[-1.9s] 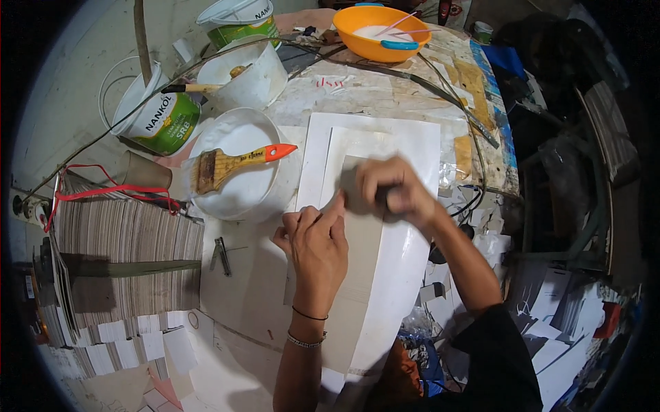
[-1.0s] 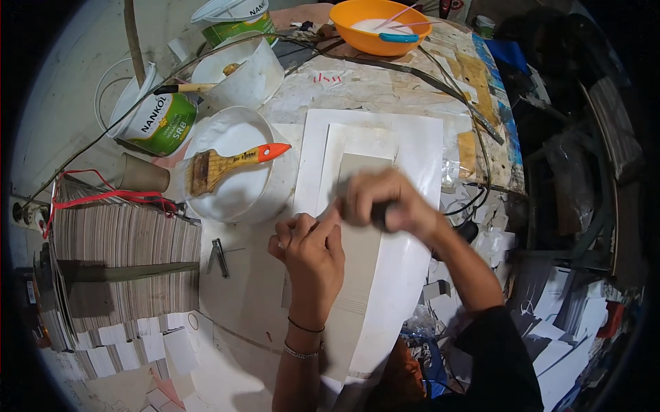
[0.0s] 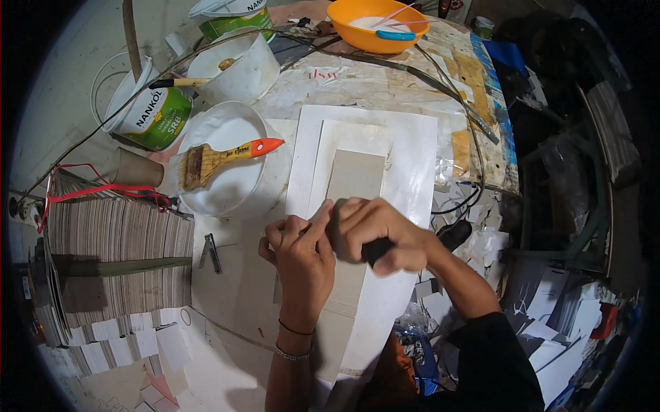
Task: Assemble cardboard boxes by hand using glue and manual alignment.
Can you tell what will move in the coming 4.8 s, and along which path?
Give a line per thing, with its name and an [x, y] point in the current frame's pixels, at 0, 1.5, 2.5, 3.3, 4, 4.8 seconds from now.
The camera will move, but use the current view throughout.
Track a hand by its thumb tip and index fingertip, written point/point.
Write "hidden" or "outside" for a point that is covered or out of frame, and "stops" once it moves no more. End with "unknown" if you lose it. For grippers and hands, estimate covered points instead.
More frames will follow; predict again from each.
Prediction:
black cylindrical rubbing tool: [376, 250] [378, 288] [383, 234] [370, 285] [377, 364] [372, 386]
fanned stack of grey cardboard pieces: [345, 257] [339, 258] [345, 261] [342, 275] [343, 268] [349, 271]
left hand: [323, 232]/[332, 208] [324, 239]/[324, 214] [325, 237]/[322, 221] [325, 244]/[322, 231] [327, 252]/[322, 240] [329, 259]/[321, 246]
right hand: [382, 258]/[370, 241] [380, 308]/[368, 284] [377, 272]/[368, 257] [387, 322]/[364, 299] [383, 382]/[367, 359] [379, 395]/[365, 376]

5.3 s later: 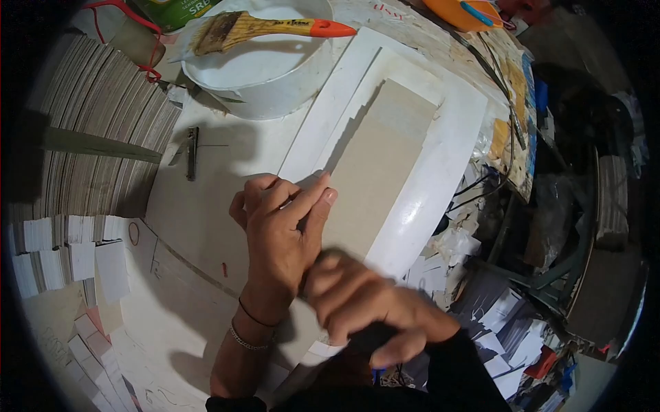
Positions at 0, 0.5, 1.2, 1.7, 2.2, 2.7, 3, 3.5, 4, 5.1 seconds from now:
black cylindrical rubbing tool: [371, 337] [379, 263] [366, 347] [377, 286] [362, 309] [315, 410] [330, 384] outside [329, 400] outside
fanned stack of grey cardboard pieces: [346, 216] [330, 223] [341, 227] [322, 238] [323, 236] [339, 245] [330, 259] [330, 272] [324, 279] [317, 286]
left hand: [323, 204]/[321, 183] [316, 208]/[316, 187] [319, 212]/[317, 188] [312, 222]/[308, 206] [318, 224]/[316, 203] [319, 229]/[315, 208] [312, 234]/[306, 217] [314, 240]/[308, 219] [307, 247]/[300, 225] [302, 257]/[295, 237]
right hand: [373, 366]/[344, 333] [378, 324]/[360, 285] [370, 367]/[347, 334] [373, 334]/[356, 289] [354, 357]/[342, 321] outside/[299, 391] [327, 400]/[313, 373] outside/[306, 405] outside/[310, 395] outside/[306, 401]

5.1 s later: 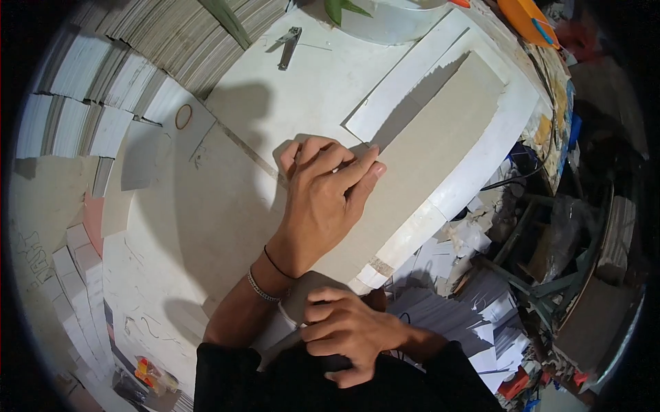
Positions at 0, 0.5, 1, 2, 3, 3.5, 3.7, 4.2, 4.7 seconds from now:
black cylindrical rubbing tool: [335, 363] [365, 323] [366, 307] [328, 368] [374, 305] [337, 341] [335, 356] [215, 176] [178, 116]
fanned stack of grey cardboard pieces: [379, 204] [368, 207] [367, 209] [365, 217] [357, 220] [365, 225] [358, 222] [365, 218] [360, 211]
left hand: [373, 171]/[370, 151] [368, 173]/[366, 154] [368, 177]/[364, 157] [361, 193]/[357, 171] [357, 199]/[348, 184] [355, 205]/[345, 187] [354, 205]/[342, 186] [340, 214]/[340, 185] [344, 197]/[335, 167]
right hand: [342, 369]/[331, 339] [366, 353]/[353, 322] [351, 341]/[347, 304] [343, 377]/[331, 351] [351, 344]/[348, 310] [335, 360]/[331, 328] [346, 373]/[332, 343] [234, 179]/[191, 168] [312, 323]/[310, 292]

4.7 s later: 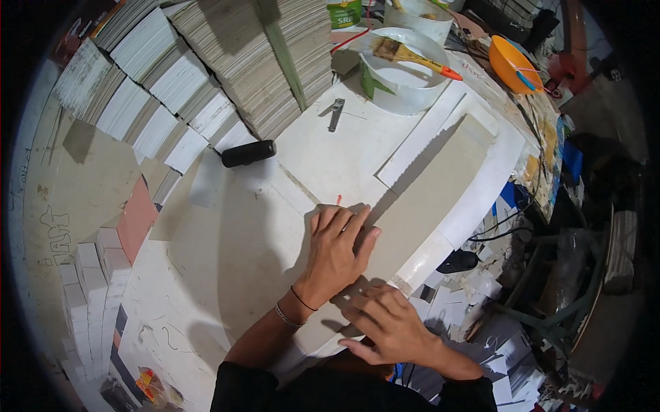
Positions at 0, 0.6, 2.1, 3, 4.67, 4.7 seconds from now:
fanned stack of grey cardboard pieces: [388, 243] [391, 220] [423, 192] stops
left hand: [375, 234]/[369, 211] [388, 228]/[378, 183] [457, 233]/[447, 172] stops
right hand: [343, 336]/[345, 308] [346, 327]/[342, 312] [486, 150]/[478, 138] [476, 152]/[459, 126] [485, 142]/[479, 136] [485, 142]/[479, 136]

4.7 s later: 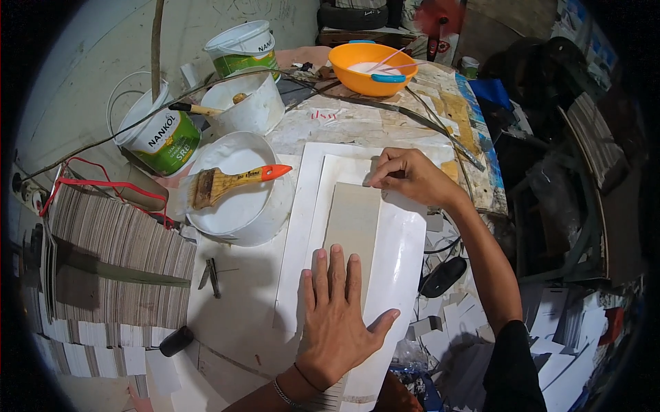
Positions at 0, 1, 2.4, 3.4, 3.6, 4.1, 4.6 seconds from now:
right hand: [379, 186]/[368, 184] [388, 192]/[366, 189] [372, 230]/[342, 220] [361, 244]/[368, 238] [358, 244]/[365, 239] [356, 242]/[363, 238] [362, 248]/[365, 242]

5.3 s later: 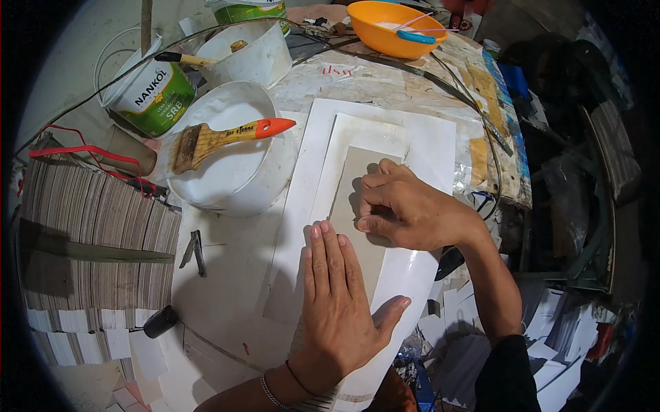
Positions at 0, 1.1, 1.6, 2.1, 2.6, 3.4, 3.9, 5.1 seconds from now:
right hand: [370, 228]/[375, 224] [373, 204]/[362, 199] [374, 222]/[363, 219] [374, 224]/[366, 222] [373, 225]/[364, 225] [379, 228]/[360, 232] [377, 225]/[375, 221] [361, 232]/[371, 227]

